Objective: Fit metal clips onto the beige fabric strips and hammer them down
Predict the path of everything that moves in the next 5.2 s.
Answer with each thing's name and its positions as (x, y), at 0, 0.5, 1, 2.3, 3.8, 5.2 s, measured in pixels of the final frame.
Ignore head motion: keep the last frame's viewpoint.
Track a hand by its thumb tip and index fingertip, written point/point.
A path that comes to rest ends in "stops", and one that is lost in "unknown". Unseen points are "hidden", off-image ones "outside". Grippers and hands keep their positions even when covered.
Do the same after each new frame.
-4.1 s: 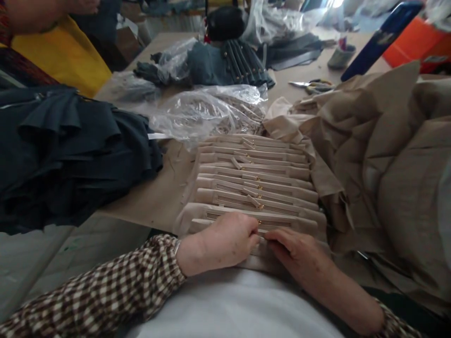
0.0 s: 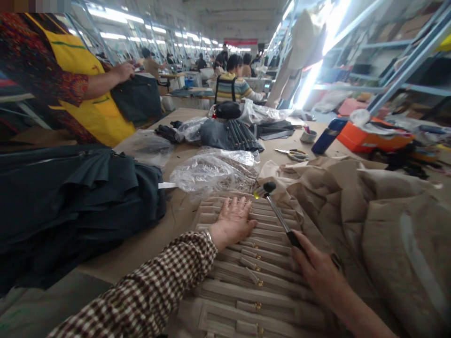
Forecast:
black and yellow mallet: (286, 228) (285, 224) (281, 229) (291, 250) (287, 268) (316, 302)
left hand: (257, 221)/(250, 202) (245, 221)/(242, 206) (244, 220)/(242, 206) (244, 242)/(242, 221) (238, 266)/(235, 236) (250, 287)/(249, 253)
right hand: (295, 246)/(287, 232) (297, 244)/(286, 226) (294, 244)/(286, 226) (307, 273)/(297, 252) (308, 299)/(293, 272) outside/(318, 311)

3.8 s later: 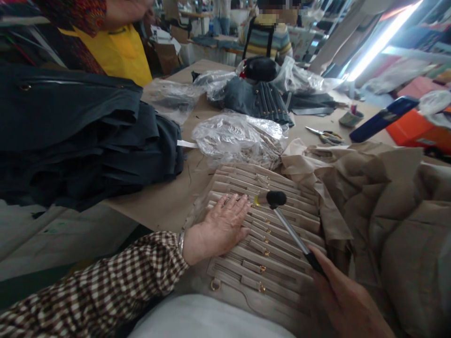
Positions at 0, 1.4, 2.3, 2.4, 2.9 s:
black and yellow mallet: (300, 242) (320, 275) (307, 310) (315, 308) (307, 288)
left hand: (249, 230)/(250, 204) (258, 249)/(261, 222) (257, 248)/(260, 222) (257, 247)/(261, 220) (260, 282)/(264, 242)
right hand: (315, 271)/(305, 247) (329, 314)/(320, 282) outside/(318, 326) outside/(318, 320) (322, 329)/(313, 301)

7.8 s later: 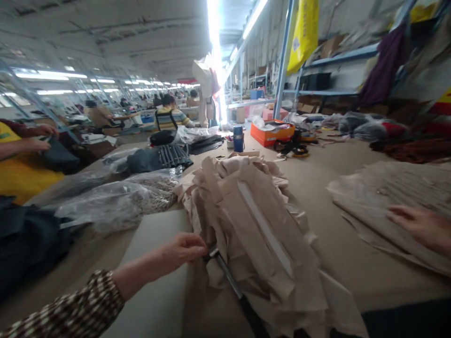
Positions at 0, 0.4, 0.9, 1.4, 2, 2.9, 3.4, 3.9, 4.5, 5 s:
stack of beige zippered fabric panels: (402, 202) (251, 219) stops
beige fabric panel with zipper: (257, 230) (251, 214) (147, 292) outside outside (115, 296) outside stops
beige fabric panel with zipper: hidden hidden hidden hidden hidden (187, 185) (154, 205) (144, 233) (110, 222) (6, 299)
left hand: (211, 252)/(208, 256) (175, 278)/(179, 283) (156, 300)/(177, 244) (70, 307)/(132, 254) (10, 335)/outside (140, 290)/(155, 266) (137, 228)/(147, 227) (140, 233)/(139, 240) (86, 225)/(80, 235) outside/(17, 270)
right hand: (389, 210)/(391, 213) (259, 218)/(260, 208) (161, 244)/(171, 249) (137, 271)/(128, 276) (39, 320)/(29, 333) (177, 182)/(183, 181) (159, 169)/(154, 173) (141, 211)/(150, 206) (173, 246)/(161, 236) (45, 261)/(11, 245)

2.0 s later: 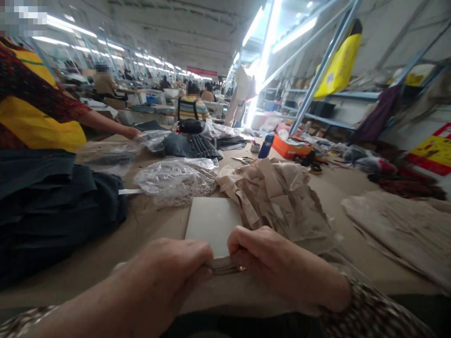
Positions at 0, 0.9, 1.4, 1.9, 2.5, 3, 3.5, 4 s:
beige fabric panel with zipper: (236, 286) (220, 255) (203, 275) stops
beige fabric panel with zipper: hidden (236, 178) (251, 189) (244, 210) (233, 195) (220, 234) (211, 314) (218, 277)
left hand: (208, 262)/(203, 274) (206, 259)/(215, 242) (222, 206)/(225, 207) (229, 210)/(235, 215) (208, 194)/(202, 201) (197, 215)/(207, 217) (201, 259)/(189, 273) (208, 230)/(200, 234)
right hand: (235, 253)/(234, 260) (229, 174)/(232, 173) (269, 162)/(256, 164) (253, 192)/(249, 190) (279, 223)/(261, 214) (233, 214)/(219, 197) (242, 266)/(252, 270) (232, 232)/(236, 237)

